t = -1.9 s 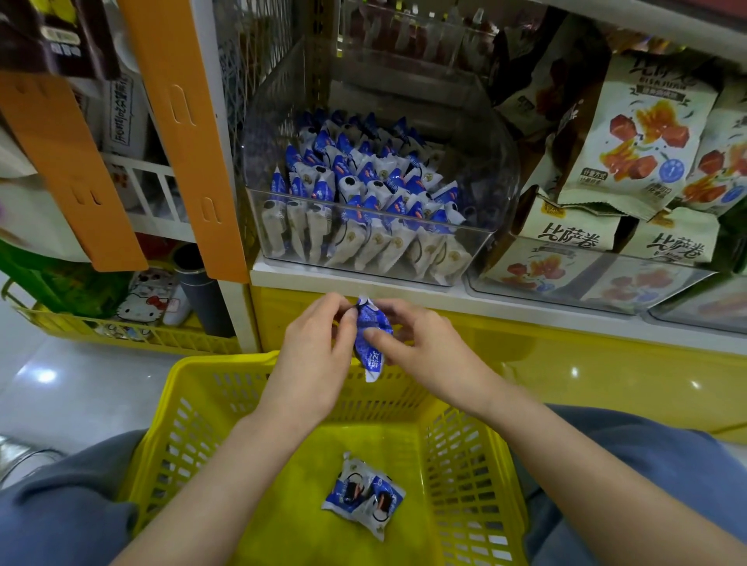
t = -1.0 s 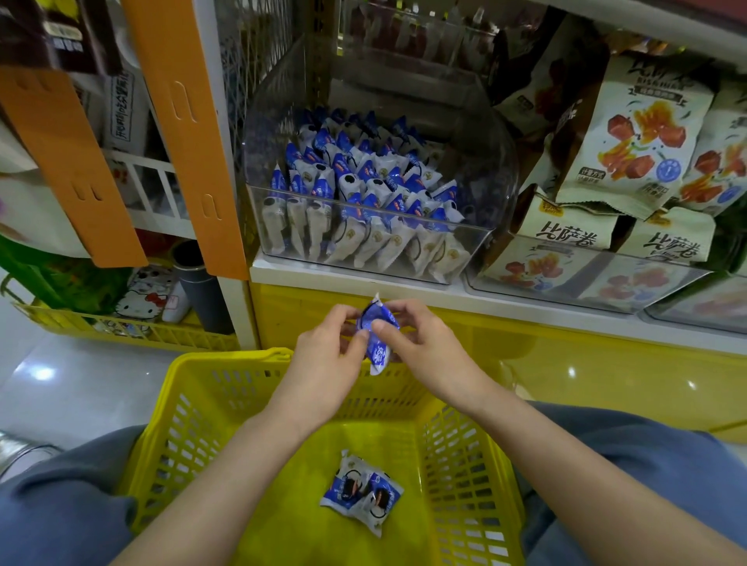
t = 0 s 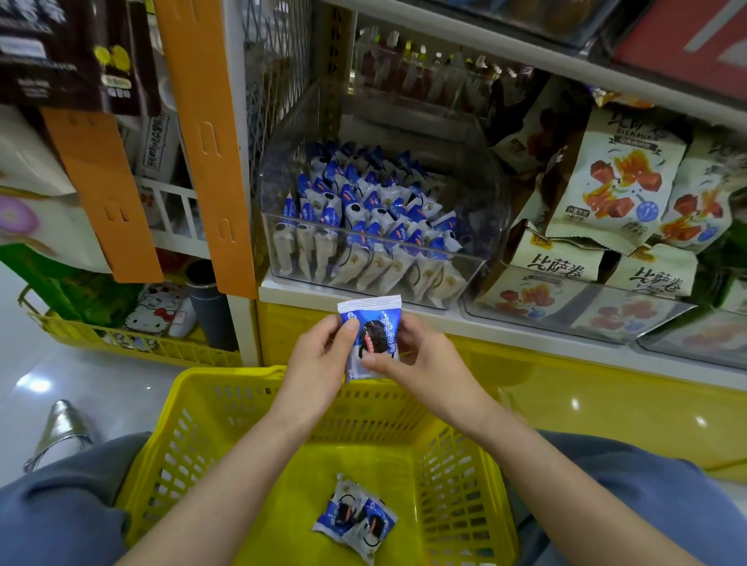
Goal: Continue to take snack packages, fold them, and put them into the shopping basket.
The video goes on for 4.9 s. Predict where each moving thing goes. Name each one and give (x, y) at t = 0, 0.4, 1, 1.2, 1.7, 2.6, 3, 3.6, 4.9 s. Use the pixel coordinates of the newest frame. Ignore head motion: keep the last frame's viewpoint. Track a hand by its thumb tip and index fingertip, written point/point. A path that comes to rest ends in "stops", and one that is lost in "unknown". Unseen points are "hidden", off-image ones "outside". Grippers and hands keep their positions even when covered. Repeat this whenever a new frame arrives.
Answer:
blue and white cookie packet: (371, 335) (416, 245) (434, 164) (433, 179) hidden hidden hidden hidden hidden
blue and white cookie packet: hidden hidden hidden hidden hidden hidden (345, 139) (332, 355) (355, 387)
left hand: (354, 318)/(366, 331) (379, 235)/(381, 229) (358, 226)/(352, 242) (358, 228)/(356, 240) (341, 222)/(334, 229) (323, 220)/(323, 235) (324, 225)/(332, 219) (340, 340)/(347, 321) (328, 353)/(335, 357)
right hand: (358, 358)/(367, 321) (426, 250)/(426, 220) (441, 172)/(449, 168) (433, 187)/(447, 183) (430, 209)/(438, 209) (321, 131)/(321, 140) (375, 103)/(372, 103) (354, 320)/(345, 319) (359, 414)/(363, 394)

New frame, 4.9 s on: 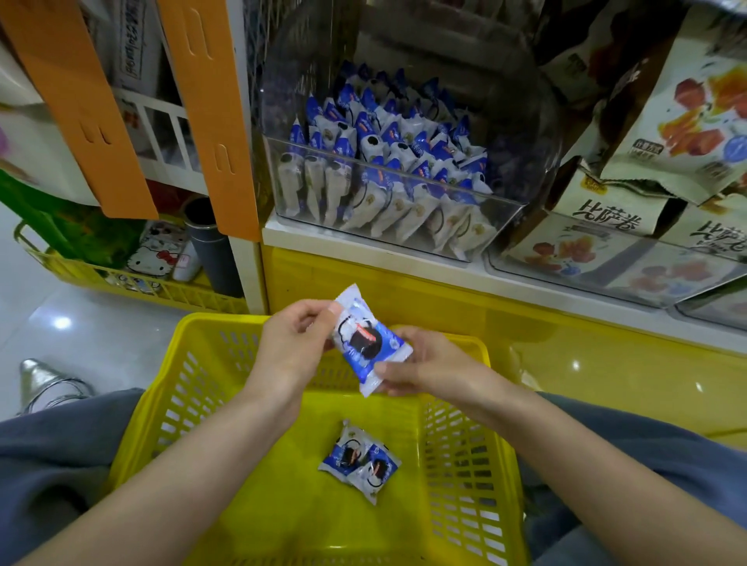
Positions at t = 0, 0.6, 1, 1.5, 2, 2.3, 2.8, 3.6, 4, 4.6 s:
blue and white cookie packet: (366, 340) (380, 368) (394, 336) (375, 336) (376, 331) (370, 336) (354, 320) (387, 328) (378, 259) (342, 40)
left hand: (337, 303)/(346, 307) (381, 313)/(384, 327) (385, 327)/(387, 305) (374, 312)/(392, 314) (363, 313)/(379, 311) (386, 327)/(373, 312) (357, 301)/(362, 308) (376, 310)/(385, 308) (360, 243)/(366, 237) (332, 143)/(327, 172)
right hand: (369, 367)/(374, 347) (379, 325)/(382, 331) (410, 299)/(412, 312) (367, 335)/(370, 304) (390, 316)/(373, 310) (388, 325)/(367, 312) (355, 348)/(355, 311) (409, 274)/(398, 311) (374, 268)/(374, 243) (345, 23)/(355, 37)

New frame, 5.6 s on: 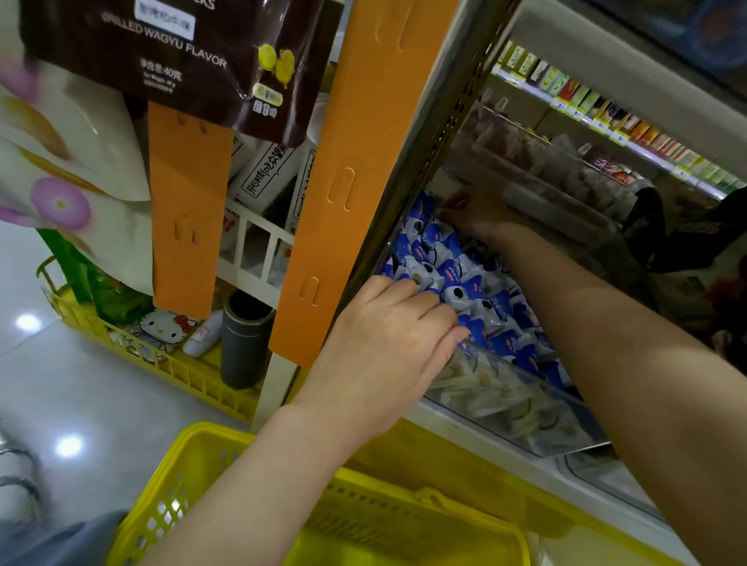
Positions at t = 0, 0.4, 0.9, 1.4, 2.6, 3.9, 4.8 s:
blue and white cookie packet: hidden hidden (486, 201) (438, 445) (425, 482) (447, 504) (436, 503)
left hand: (461, 316)/(440, 331) (464, 316)/(441, 334) (447, 281)/(465, 274) (450, 465)/(455, 402) (405, 475)/(399, 462) (408, 458)/(434, 495) (457, 532)/(443, 455)
right hand: (435, 209)/(437, 209) (439, 207)/(443, 215) (522, 189)/(514, 192) (453, 430)/(451, 439) (449, 492)/(441, 484) (453, 505)/(453, 516) (450, 487)/(440, 487)

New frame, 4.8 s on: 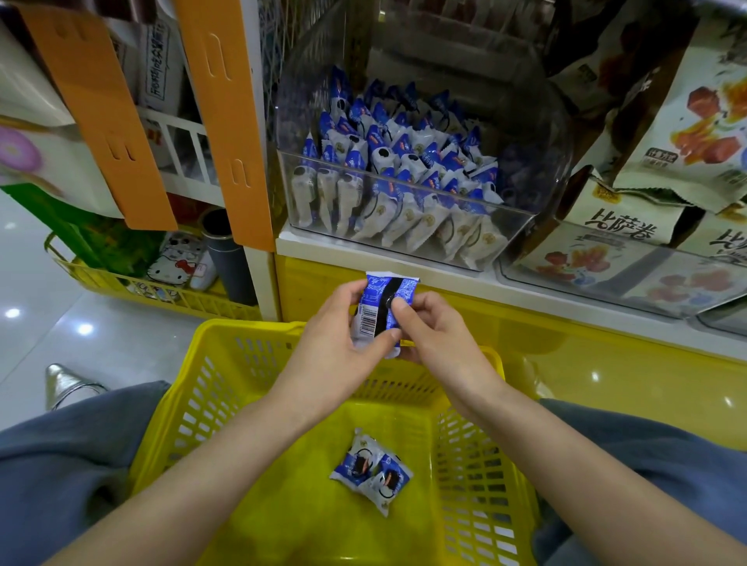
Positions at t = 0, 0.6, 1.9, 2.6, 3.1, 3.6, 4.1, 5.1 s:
blue and white cookie packet: (382, 312) (382, 317) (398, 252) (377, 50) hidden hidden hidden hidden
blue and white cookie packet: hidden hidden hidden hidden hidden hidden (380, 52) (353, 331)
left hand: (399, 325)/(379, 275) (370, 310)/(374, 279) (369, 205)/(384, 217) (353, 161)/(350, 181) (352, 156)/(355, 179) (349, 155)/(357, 180) (355, 159)/(360, 182) (359, 278)/(360, 298)
right hand: (392, 299)/(387, 303) (371, 319)/(378, 301) (395, 258)/(391, 233) (376, 47)/(394, 37) (352, 81)/(361, 78) (371, 85)/(385, 96) (385, 37)/(391, 31) (375, 286)/(369, 284)

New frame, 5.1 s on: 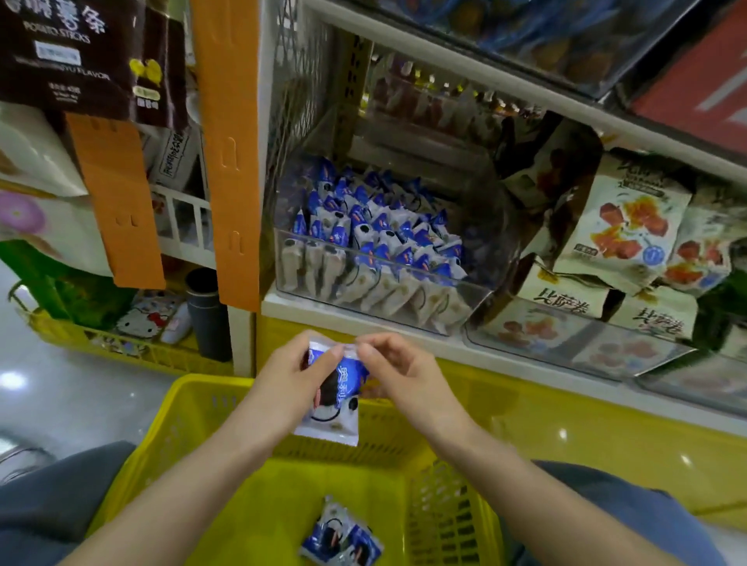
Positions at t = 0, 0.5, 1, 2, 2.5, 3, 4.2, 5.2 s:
blue and white cookie packet: (333, 392) (345, 397) (368, 341) (360, 348) (353, 354) (371, 358) (358, 371) (379, 304)
left hand: (340, 341)/(340, 360) (347, 344)/(351, 368) (352, 347)/(349, 336) (327, 333)/(350, 360) (346, 340)/(361, 338) (368, 369)/(366, 339) (342, 347)/(345, 350) (319, 269)/(337, 272)
right hand: (354, 350)/(350, 347) (348, 358)/(351, 362) (396, 340)/(397, 340) (374, 341)/(375, 343) (360, 353)/(373, 324) (371, 349)/(372, 344) (346, 370)/(362, 345) (384, 321)/(383, 303)

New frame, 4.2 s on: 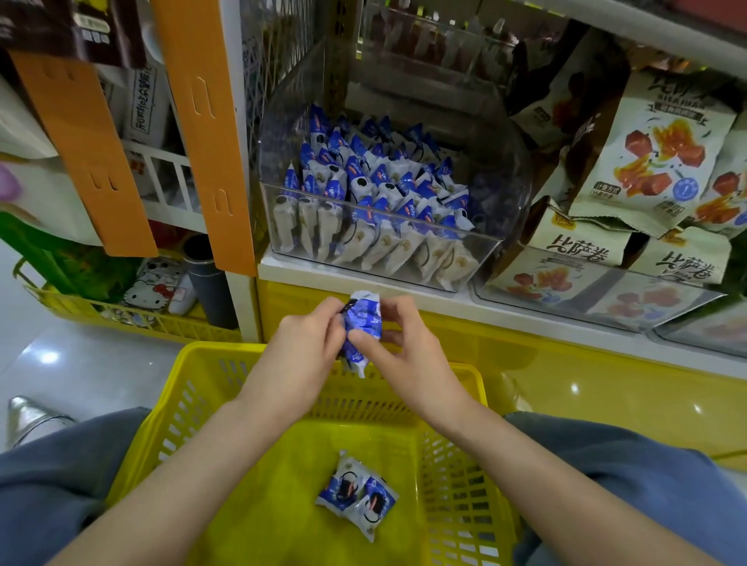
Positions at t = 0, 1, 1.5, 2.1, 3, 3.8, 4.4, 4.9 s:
blue and white cookie packet: (361, 331) (378, 260) (373, 88) (371, 102) (286, 132) (275, 131) (306, 140) (313, 154)
blue and white cookie packet: hidden hidden hidden hidden hidden hidden (385, 86) (359, 197)
left hand: (342, 308)/(346, 311) (311, 225)/(331, 227) (322, 191)/(320, 213) (325, 189)/(329, 208) (297, 124)/(290, 102) (284, 123)/(282, 97) (310, 140)/(307, 122) (304, 147)/(314, 125)
right hand: (348, 331)/(363, 305) (384, 278)/(381, 259) (371, 85)/(381, 90) (368, 98)/(375, 91) (375, 98)/(375, 100) (369, 139)/(381, 134) (388, 63)/(396, 72) (356, 123)/(347, 121)

